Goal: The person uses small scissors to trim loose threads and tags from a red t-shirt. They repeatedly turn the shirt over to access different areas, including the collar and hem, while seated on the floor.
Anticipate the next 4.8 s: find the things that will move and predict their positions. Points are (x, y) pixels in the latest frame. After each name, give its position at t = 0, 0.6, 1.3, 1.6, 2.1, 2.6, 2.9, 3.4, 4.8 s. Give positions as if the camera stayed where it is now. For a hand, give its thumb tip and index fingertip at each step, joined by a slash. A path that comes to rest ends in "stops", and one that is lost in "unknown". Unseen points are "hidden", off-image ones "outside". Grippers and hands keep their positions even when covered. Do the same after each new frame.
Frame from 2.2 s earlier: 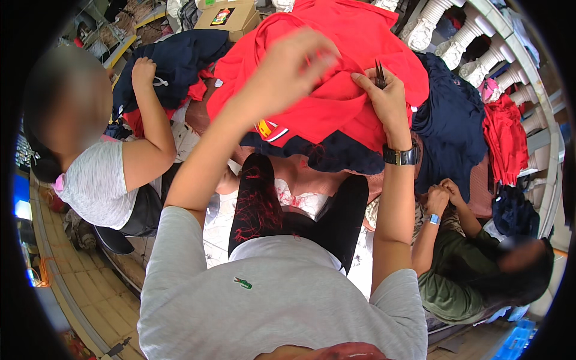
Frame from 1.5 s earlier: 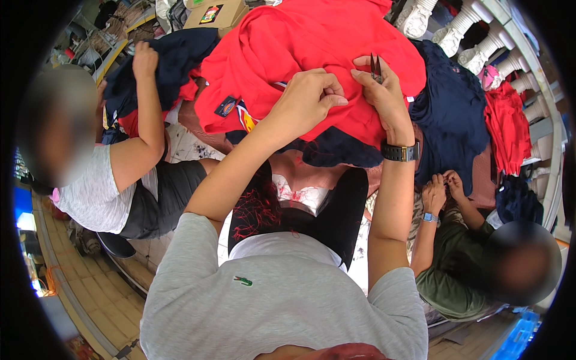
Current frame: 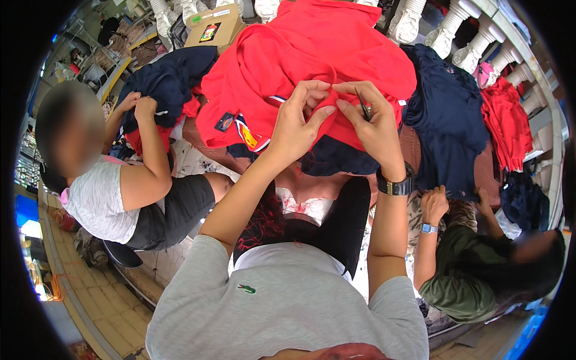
red t-shirt: (301, 81) (300, 82) (296, 84) (296, 83) (292, 85) (288, 81) (291, 74) (288, 80) (292, 70)
small black thread scissors: (364, 108) (371, 138) (340, 122) (332, 126) (339, 130) (344, 124) (347, 120) (352, 113) hidden
left hand: (331, 109)/(324, 88) (317, 109)/(311, 93) (302, 131)/(299, 122) (293, 103)/(292, 101) (294, 194)/(296, 189) (251, 62)/(247, 54) (227, 81)/(219, 71) (226, 136)/(203, 115) (231, 56)/(216, 33)
right hand: (344, 104)/(339, 89) (343, 124)/(342, 121) (307, 120)/(313, 111) (303, 124)/(308, 109) (312, 125)/(318, 112) (299, 57)/(310, 52) (346, 18)/(347, 16) (321, 98)/(323, 88) (389, 45)/(401, 42)

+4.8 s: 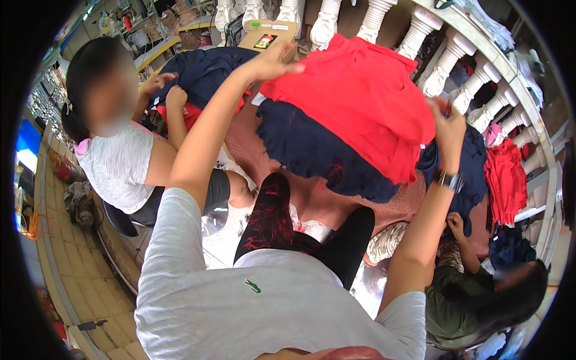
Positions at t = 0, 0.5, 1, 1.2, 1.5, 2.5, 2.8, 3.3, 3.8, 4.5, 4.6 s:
red t-shirt: (351, 99) (368, 66) (358, 89) (358, 89) (371, 92) (395, 73) (362, 102) (360, 108) (376, 88) (397, 98) (386, 98)
small black thread scissors: hidden (473, 109) (406, 86) (393, 84) (388, 132) (509, 95) (434, 149) (442, 168) (445, 165) hidden hidden
left hand: (304, 69)/(292, 44) (279, 16)/(283, 13) (338, 23)/(365, 45) (343, 25)/(371, 50) (321, 76)/(315, 67) outside (264, 70)/(269, 70) (294, 95)/(280, 77) outside outside outside
right hand: (429, 100)/(437, 99) (462, 88)/(462, 95) (386, 71)/(392, 68) (369, 74)/(380, 59) (371, 121)/(387, 103) (498, 66)/(506, 65) (424, 140)/(422, 133) (429, 160)/(435, 152) (434, 152)/(436, 152) (478, 53)/(466, 47) (461, 52)/(451, 49)

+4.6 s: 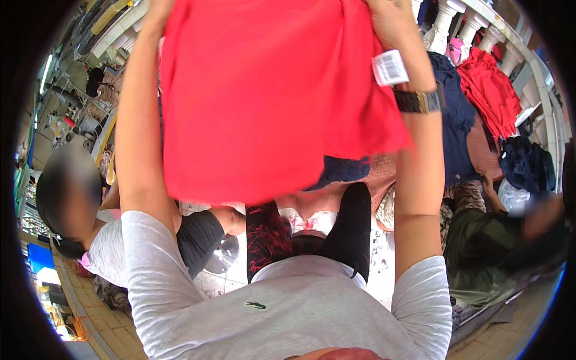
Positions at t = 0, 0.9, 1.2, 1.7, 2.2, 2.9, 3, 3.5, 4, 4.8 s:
red t-shirt: (275, 94) (287, 117) (263, 92) (266, 127) (280, 124) (282, 120) (283, 120) (280, 124) stops
small black thread scissors: hidden (369, 116) (364, 137) (355, 170) (335, 154) (337, 157) (337, 158) (295, 171) (293, 170) (279, 165)
left hand: outside (326, 71)/(326, 69) (224, 23)/(237, 18) (222, 155)/(219, 148) (293, 150)/(285, 138) (281, 151)/(277, 143) (281, 148)/(277, 146) (259, 156)/(256, 156) (273, 158)/(265, 153) (265, 164)/(261, 162)
right hand: outside (330, 104)/(350, 93) (331, 88)/(335, 74) (326, 167)/(333, 159) (315, 151)/(322, 145) (318, 154)/(322, 146) (318, 155)/(322, 147) (275, 169)/(280, 168) (289, 153)/(285, 173) (276, 152)/(282, 177)

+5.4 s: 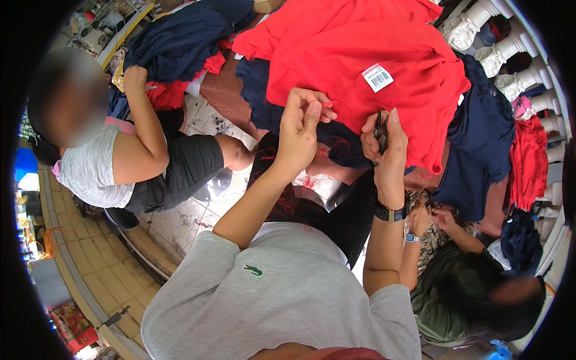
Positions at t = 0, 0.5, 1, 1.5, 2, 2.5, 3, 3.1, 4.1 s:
red t-shirt: (369, 85) (368, 82) (369, 85) (368, 86) (367, 86) (367, 86) (366, 85) (366, 87) (368, 65)
small black thread scissors: (380, 131) (379, 132) (377, 134) (338, 132) (345, 135) (332, 130) (335, 131) (341, 139) (428, 133)
left hand: (323, 101)/(321, 99) (326, 109)/(324, 107) (328, 111)/(323, 109) (323, 120)/(321, 117) (320, 116)/(318, 114) (320, 117)/(320, 118) (318, 121)/(315, 120) (315, 124)/(313, 123) (365, 94)/(364, 85)
right hand: (395, 111)/(366, 129) (393, 110)/(364, 130) (387, 111)/(361, 133) (344, 111)/(333, 144) (350, 115)/(336, 145) (341, 103)/(325, 138) (335, 107)/(332, 142) (341, 114)/(337, 148) (407, 110)/(405, 113)

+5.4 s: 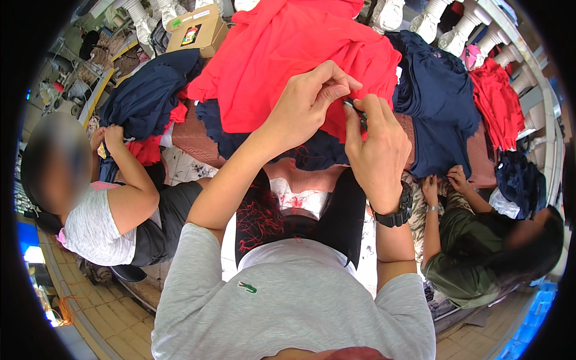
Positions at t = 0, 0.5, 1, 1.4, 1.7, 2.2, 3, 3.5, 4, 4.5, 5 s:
red t-shirt: (311, 76) (306, 75) (307, 78) (304, 78) (306, 81) (312, 80) (303, 90) (292, 77) (311, 71) (295, 78) (332, 63)
small black thread scissors: (357, 112) (378, 133) (379, 119) (391, 126) (386, 124) (379, 120) (330, 160) (399, 82) (402, 10) (301, 84) (434, 30)
left hand: (345, 84)/(342, 90) (334, 77)/(334, 84) (358, 136)/(345, 113) (341, 123)/(337, 120) (348, 131)/(346, 124) (293, 79)/(295, 69) (218, 93)/(209, 85) (202, 53)/(207, 40) (301, 84)/(280, 51) (255, 81)/(254, 61) (245, 93)/(264, 78)
right hand: (354, 110)/(361, 111) (360, 112)/(369, 109) (366, 116)/(357, 116) (376, 119)/(368, 120) (372, 119)/(365, 118) (352, 117)/(364, 113) (299, 151)/(317, 138) (367, 74)/(370, 61) outside (291, 82)/(293, 66) (430, 27)/(431, 21)

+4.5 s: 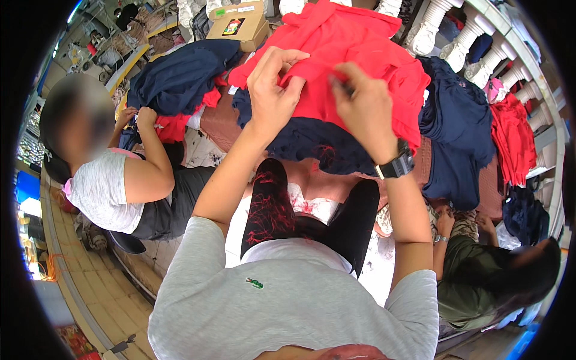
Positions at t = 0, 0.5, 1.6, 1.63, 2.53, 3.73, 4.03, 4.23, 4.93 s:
red t-shirt: (337, 81) (368, 75) (359, 85) (359, 86) (362, 86) stops
small black thread scissors: (343, 87) (462, 59) (400, 139) (400, 139) (400, 139) (411, 119) (398, 126) (400, 129) (397, 125)
left hand: (301, 76)/(305, 57) (291, 85)/(311, 75) (362, 119)/(364, 114) (363, 118)/(365, 114) (369, 108)/(367, 110) (354, 134)/(349, 126) (367, 129)/(359, 123) (360, 126)/(355, 124) (357, 123)/(355, 121)
right hand: (335, 83)/(338, 70) (458, 56)/(460, 50) (375, 131)/(390, 118) (375, 131)/(391, 118) (376, 132)/(394, 118) (393, 109)/(400, 104) (380, 120)/(395, 116) (380, 123)/(394, 119) (382, 120)/(394, 110)

